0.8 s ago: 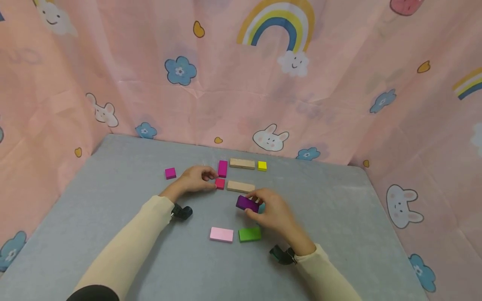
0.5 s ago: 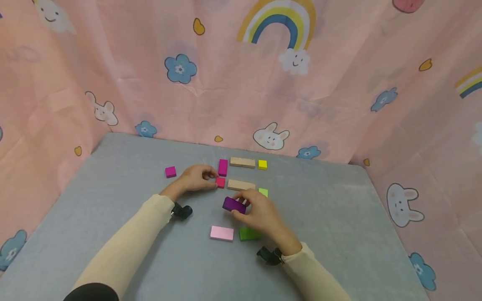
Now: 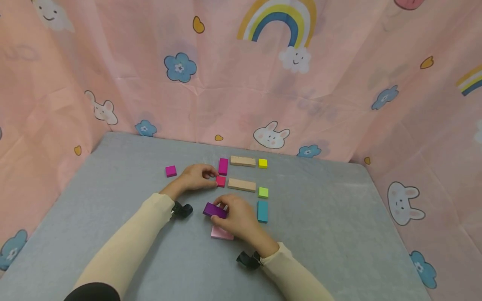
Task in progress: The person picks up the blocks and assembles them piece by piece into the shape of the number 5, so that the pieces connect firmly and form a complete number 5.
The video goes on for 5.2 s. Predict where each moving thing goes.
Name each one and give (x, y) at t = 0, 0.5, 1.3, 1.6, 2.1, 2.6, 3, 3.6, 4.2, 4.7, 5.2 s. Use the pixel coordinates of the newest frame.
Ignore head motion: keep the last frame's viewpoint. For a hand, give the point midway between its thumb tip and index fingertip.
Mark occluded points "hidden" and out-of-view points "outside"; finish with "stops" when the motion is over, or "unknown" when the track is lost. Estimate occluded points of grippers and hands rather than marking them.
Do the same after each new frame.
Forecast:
purple rectangular block: (215, 212) (205, 218) (200, 226) stops
small magenta square block: (171, 171) (171, 171) (171, 171) (171, 171) (171, 171) (171, 171) (171, 171) (171, 171) (171, 171) (182, 179) (190, 196)
left hand: (224, 180) (223, 180) (223, 180) (223, 180) (223, 180) (219, 173) (197, 169) (182, 171) (179, 171) (190, 180) (198, 197)
right hand: (221, 212) (210, 218) (205, 226) (205, 226) (205, 225) (214, 224) (232, 215) (238, 222) stops

